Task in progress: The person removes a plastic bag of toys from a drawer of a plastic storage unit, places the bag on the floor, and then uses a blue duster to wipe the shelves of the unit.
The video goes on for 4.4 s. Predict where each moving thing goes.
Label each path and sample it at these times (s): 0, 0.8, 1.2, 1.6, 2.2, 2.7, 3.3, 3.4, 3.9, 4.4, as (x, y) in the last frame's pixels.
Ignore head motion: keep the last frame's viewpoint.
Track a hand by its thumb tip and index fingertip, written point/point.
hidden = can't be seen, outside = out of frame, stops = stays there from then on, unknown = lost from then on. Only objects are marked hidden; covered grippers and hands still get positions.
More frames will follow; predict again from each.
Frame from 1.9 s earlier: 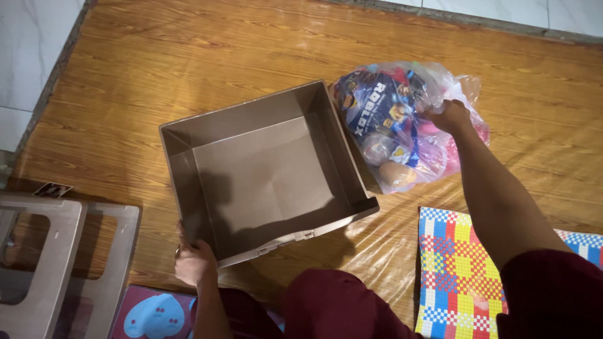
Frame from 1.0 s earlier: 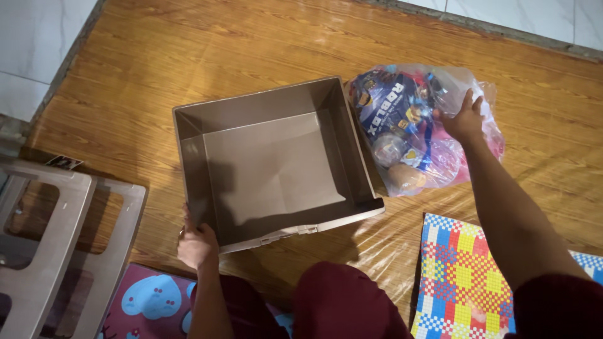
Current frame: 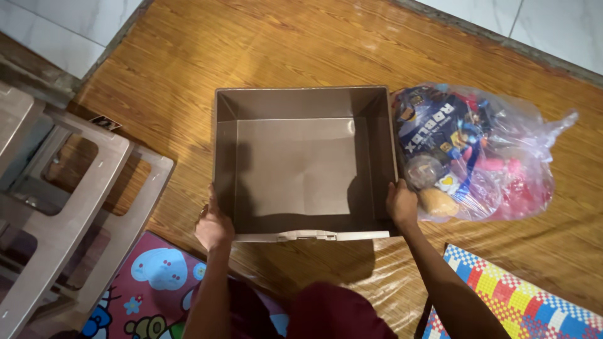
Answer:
brown plastic drawer: (303, 165) (301, 135) (305, 124) (295, 123) (293, 135) (276, 137) (240, 177) stops
left hand: (217, 212)/(209, 183) (235, 169)/(224, 151) (265, 173)/(252, 152) (264, 171)/(252, 154) (267, 172)/(258, 155) (247, 181)/(233, 166) (101, 288)/(28, 320) (80, 311)/outside outside outside
right hand: (391, 183)/(395, 188) (378, 167)/(381, 170) (376, 163)/(380, 166) (370, 160)/(388, 145) (371, 157)/(387, 141) (292, 166)/(287, 153) (155, 209)/(122, 198) (132, 221)/(87, 210) (77, 244)/outside (71, 250)/outside

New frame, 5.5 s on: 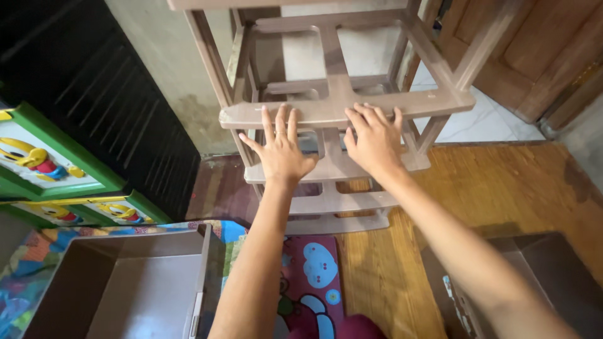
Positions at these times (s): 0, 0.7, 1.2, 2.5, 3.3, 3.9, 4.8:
blue fluffy duster: hidden outside outside outside (317, 111) (367, 112) (455, 113)
left hand: (314, 161)/(292, 111) (301, 126)/(294, 86) (253, 33)/outside (228, 105)/(241, 71) (264, 180)/(274, 134) (286, 180)/(285, 135) (295, 161)/(295, 147)
right hand: (349, 129)/(348, 111) (365, 38)/(370, 50) outside (452, 13)/(453, 28) (423, 159)/(409, 154) (435, 174)/(423, 161) (503, 186)/(499, 171)

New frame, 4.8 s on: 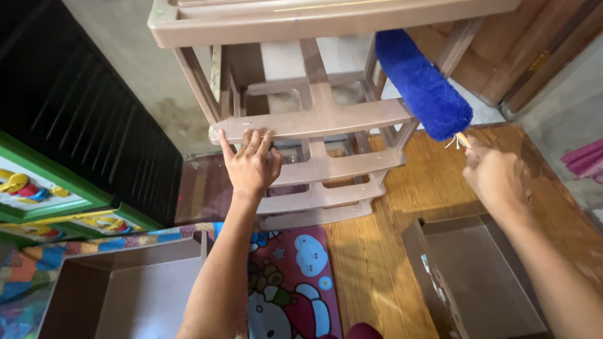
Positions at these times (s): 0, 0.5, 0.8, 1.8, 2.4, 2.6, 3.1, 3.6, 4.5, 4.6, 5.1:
blue fluffy duster: (424, 87) (426, 100) (397, 106) (285, 117) (376, 111) (401, 113) (424, 109) (365, 114) (289, 124) (298, 123) (366, 116)
left hand: (271, 148)/(269, 133) (278, 139)/(270, 129) (280, 139)/(271, 134) (272, 157)/(266, 122) (270, 161)/(265, 123) (272, 159)/(264, 123) (276, 158)/(263, 122) (278, 160)/(266, 123) (272, 162)/(267, 123) stops
right hand: (472, 156)/(468, 143) (460, 162)/(463, 155) (428, 165)/(432, 163) (335, 159)/(332, 149) (413, 160)/(411, 153) (436, 158)/(433, 150) (453, 159)/(453, 156) (397, 168)/(397, 164) (332, 167)/(336, 162) (342, 166)/(345, 163) (403, 168)/(402, 156)

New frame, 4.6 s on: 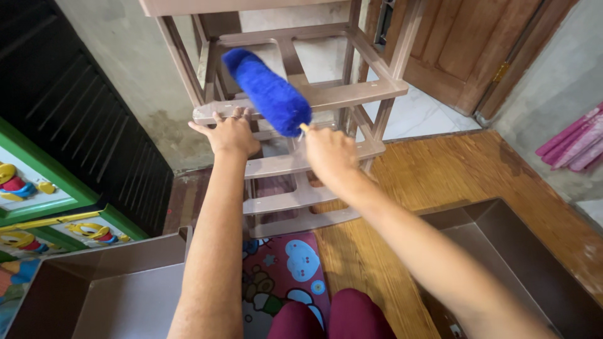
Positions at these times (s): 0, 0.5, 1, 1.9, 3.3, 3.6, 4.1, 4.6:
blue fluffy duster: (269, 93) (329, 83) (374, 78) (381, 63) (359, 38) (364, 41) (372, 51) (382, 63)
right hand: (314, 138)/(317, 137) (370, 137)/(370, 129) (414, 129)/(413, 127) (406, 96)/(409, 105) (378, 67)/(377, 69) (385, 70)/(385, 73) (403, 86)/(400, 90) (418, 105)/(417, 107)

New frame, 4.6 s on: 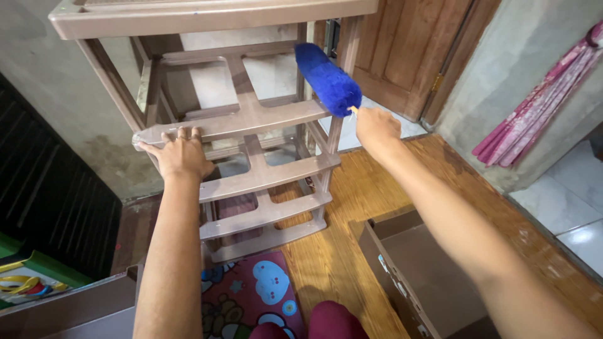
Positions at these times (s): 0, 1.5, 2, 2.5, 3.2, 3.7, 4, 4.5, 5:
blue fluffy duster: (329, 80) (308, 55) (297, 52) (247, 58) (233, 60) (287, 54) (297, 53) (249, 59) (223, 62)
right hand: (365, 118)/(365, 120) (327, 76)/(333, 83) (310, 74)/(313, 78) (260, 78)/(271, 88) (249, 80)/(261, 89) (297, 73)/(302, 78) (312, 77)/(313, 80) (269, 87)/(267, 88) (242, 85)/(247, 90)

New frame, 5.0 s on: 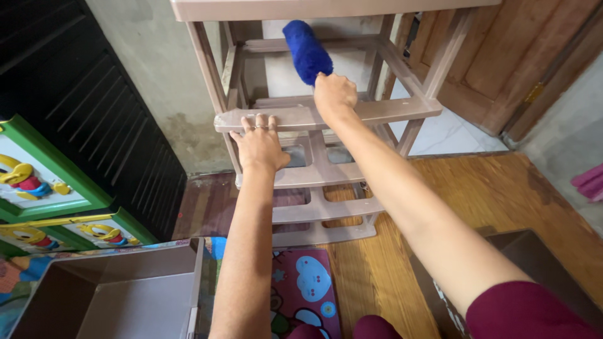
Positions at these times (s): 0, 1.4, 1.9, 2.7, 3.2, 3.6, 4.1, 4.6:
blue fluffy duster: (308, 54) (255, 82) (259, 91) (258, 94) (264, 116) (267, 116) (261, 117) (317, 116)
left hand: (279, 157)/(271, 116) (281, 161)/(268, 116) (283, 153)/(265, 115) (232, 153)/(224, 123) (236, 157)/(224, 121) (231, 154)/(217, 118) stops
right hand: (323, 79)/(326, 85) (307, 125)/(283, 102) (318, 146)/(292, 116) (320, 146)/(291, 120) (344, 175)/(309, 146) (347, 182)/(311, 148) (329, 180)/(300, 148) (388, 189)/(357, 151)

